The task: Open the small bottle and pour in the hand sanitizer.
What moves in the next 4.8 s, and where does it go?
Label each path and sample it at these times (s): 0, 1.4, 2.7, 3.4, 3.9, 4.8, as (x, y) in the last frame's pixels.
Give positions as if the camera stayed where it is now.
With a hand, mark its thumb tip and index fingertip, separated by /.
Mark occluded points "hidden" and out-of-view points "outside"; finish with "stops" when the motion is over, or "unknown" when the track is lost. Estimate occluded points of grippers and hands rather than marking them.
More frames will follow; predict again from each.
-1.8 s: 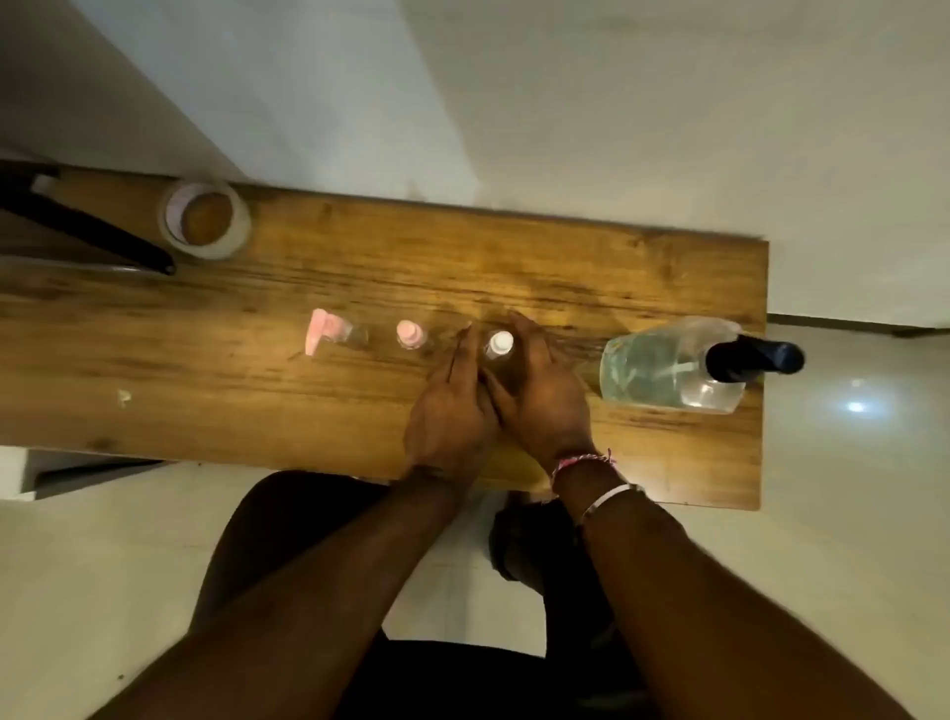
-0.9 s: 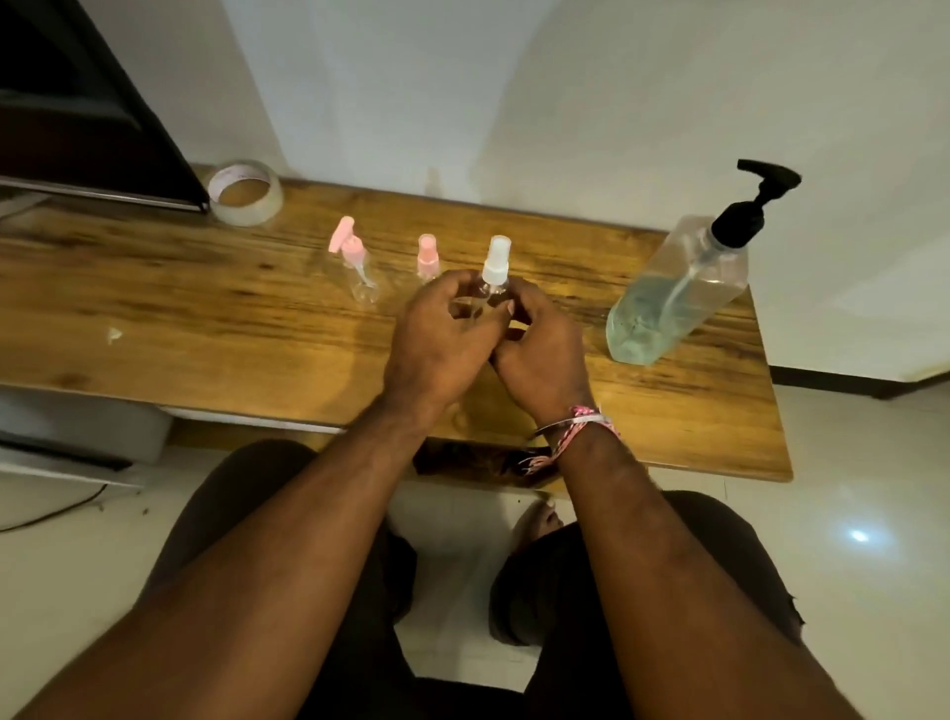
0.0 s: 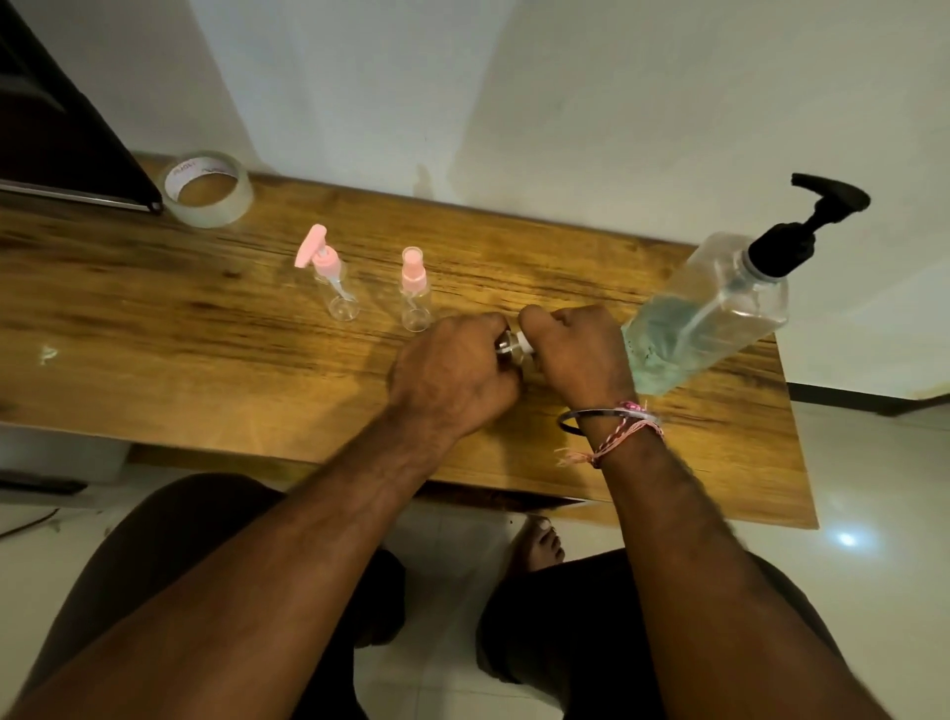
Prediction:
small clear plastic bottle: (502, 350) (485, 328) (485, 325) (482, 330) (478, 326) (496, 339)
white spray cap with dip tube: (525, 340) (525, 291) (527, 290) (597, 245) (627, 314) (528, 392)
left hand: (515, 361)/(508, 350) (517, 339)/(510, 333) (517, 338)/(504, 303) (530, 337)/(498, 316) (511, 335)/(500, 324) (518, 351)/(508, 327)
right hand: (527, 310)/(537, 356) (505, 305)/(520, 262) (498, 301)/(516, 287) (569, 245)/(581, 227) (597, 311)/(608, 299) (515, 393)/(527, 382)

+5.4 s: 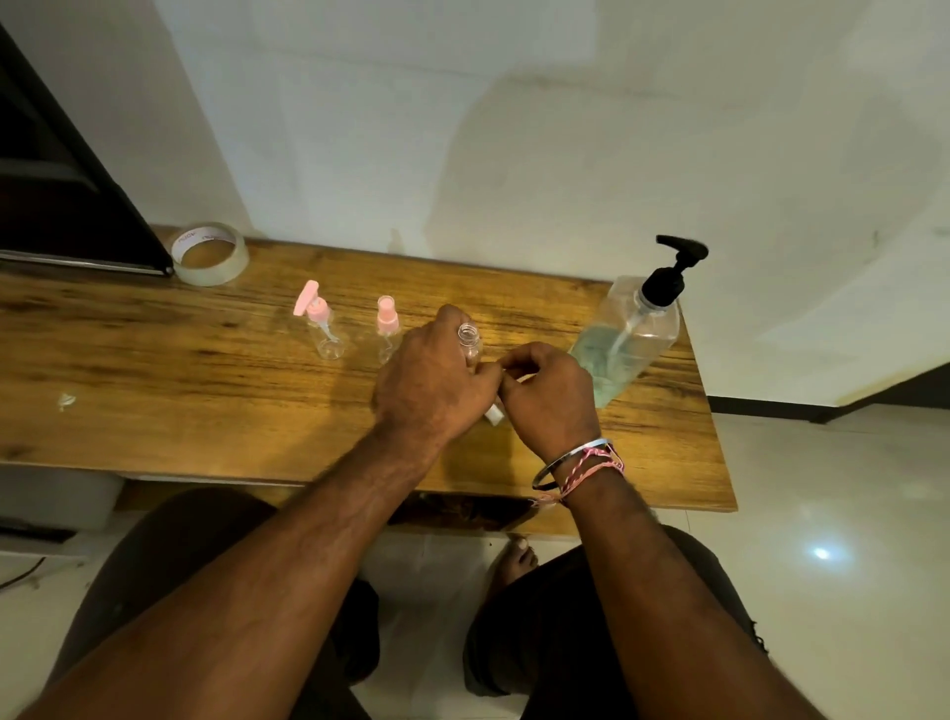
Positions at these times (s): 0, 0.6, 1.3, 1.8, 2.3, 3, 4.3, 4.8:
small clear plastic bottle: (468, 346) (588, 250) (612, 264) (615, 252) (604, 259) (607, 271) (605, 276) (612, 266)
left hand: (496, 359)/(473, 327) (605, 275)/(590, 229) (610, 280)/(613, 245) (619, 270)/(625, 226) (610, 271)/(611, 235) (612, 284)/(612, 259) (610, 288)/(613, 267) (624, 277)/(618, 260)
right hand: (504, 374)/(501, 365) (639, 152)/(619, 144) (668, 216)/(642, 235) (659, 230)/(638, 231) (625, 208)/(600, 232) (638, 258)/(630, 244) (634, 248)/(627, 243) (633, 200)/(615, 242)

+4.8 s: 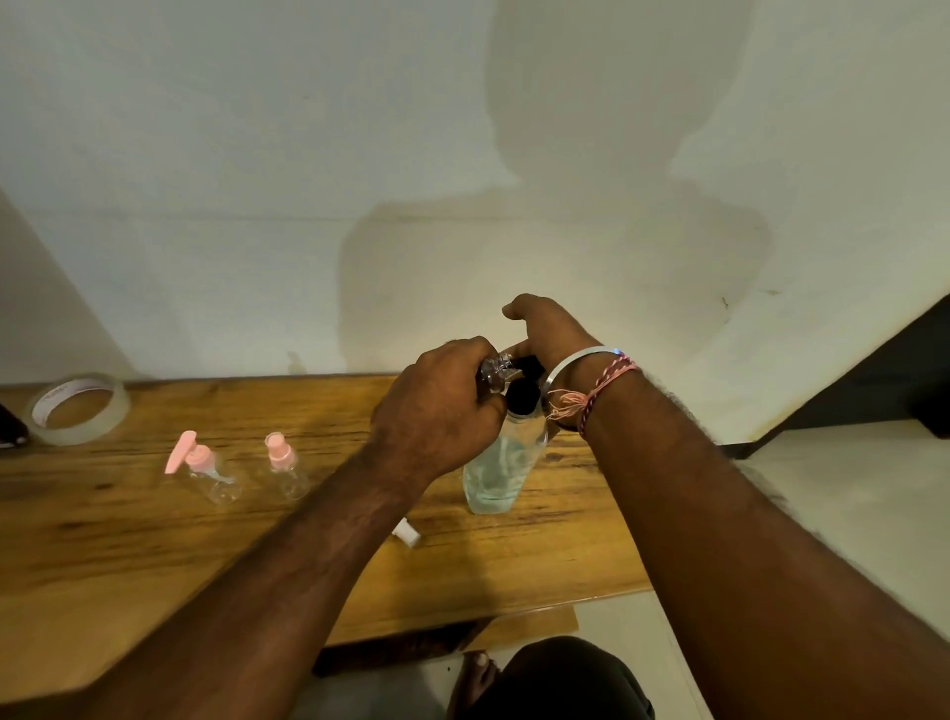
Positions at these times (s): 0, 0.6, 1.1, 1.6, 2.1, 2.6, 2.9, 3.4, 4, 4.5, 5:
right hand: (498, 314)/(494, 349) (519, 330)/(518, 332) (494, 323)/(498, 339) (502, 327)/(507, 333) (511, 336)/(505, 346) (496, 326)/(493, 345) (508, 335)/(508, 339) (494, 325)/(489, 358) (517, 331)/(507, 331) (496, 320)/(494, 355) (528, 333)/(515, 324)

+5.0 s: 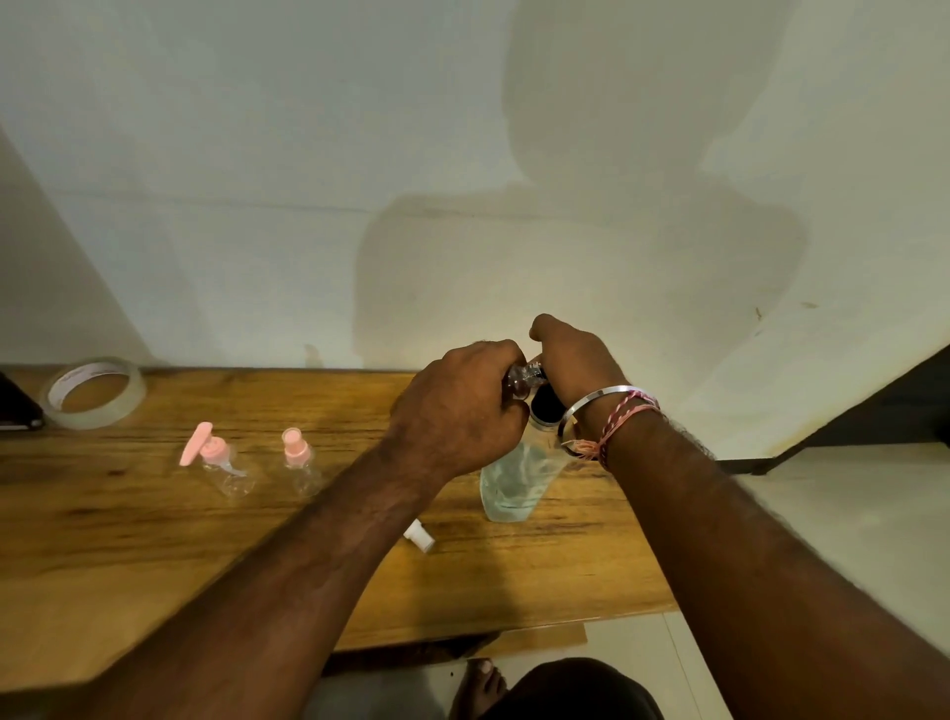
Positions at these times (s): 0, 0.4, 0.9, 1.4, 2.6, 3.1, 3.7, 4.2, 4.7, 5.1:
right hand: (557, 337)/(543, 327) (521, 321)/(515, 352) (524, 312)/(514, 346) (527, 300)/(520, 358) (528, 319)/(515, 356) (553, 339)/(539, 336) (533, 317)/(512, 360) (542, 338)/(525, 348) (519, 313)/(514, 366) (527, 316)/(520, 347)

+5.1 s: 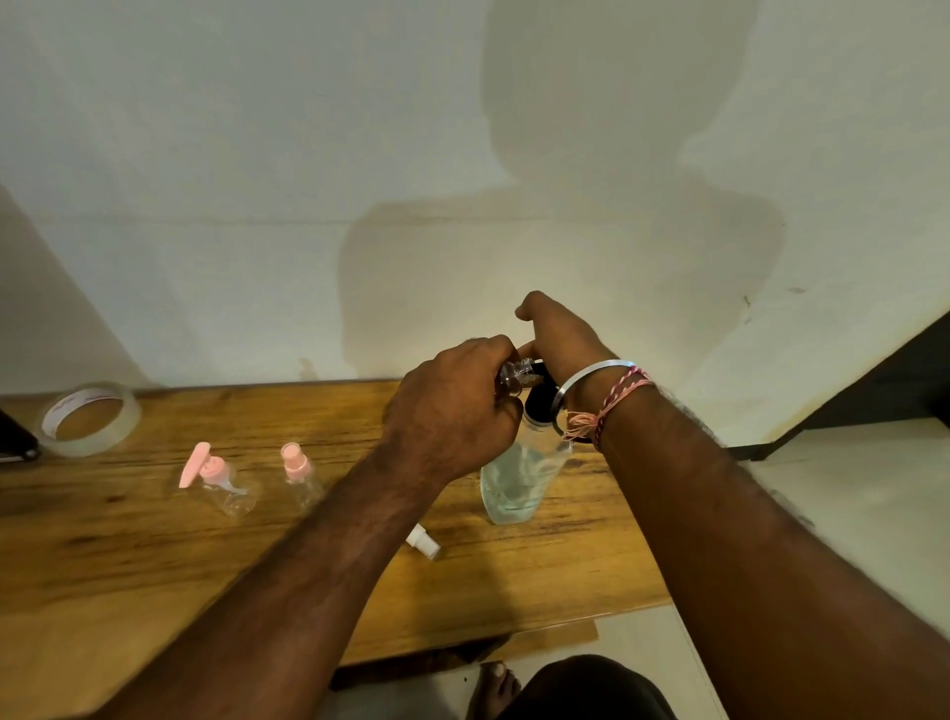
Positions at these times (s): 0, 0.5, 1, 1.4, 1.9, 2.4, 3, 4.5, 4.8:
right hand: (519, 317)/(514, 349) (542, 312)/(521, 338) (518, 294)/(509, 342) (529, 302)/(512, 330) (524, 284)/(513, 329) (517, 283)/(504, 349) (527, 304)/(515, 353) (505, 301)/(503, 345) (520, 300)/(518, 358)

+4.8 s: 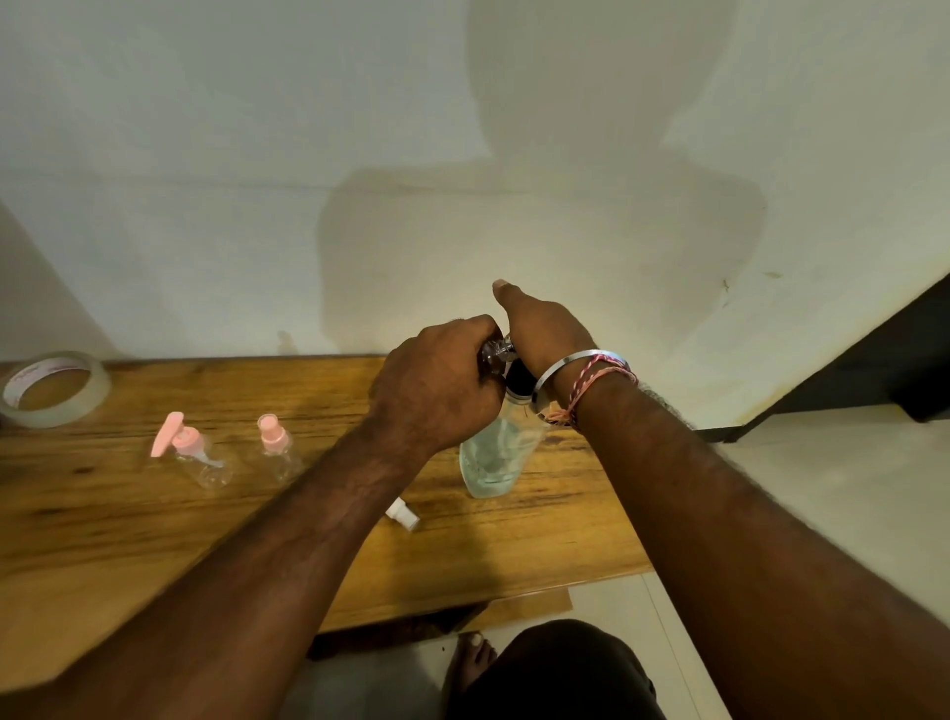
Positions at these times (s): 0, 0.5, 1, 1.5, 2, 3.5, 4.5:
right hand: (503, 274)/(500, 332) (505, 296)/(502, 328) (503, 305)/(494, 327) (492, 291)/(489, 330) (484, 287)/(488, 320) (489, 300)/(481, 314) (530, 316)/(517, 309)

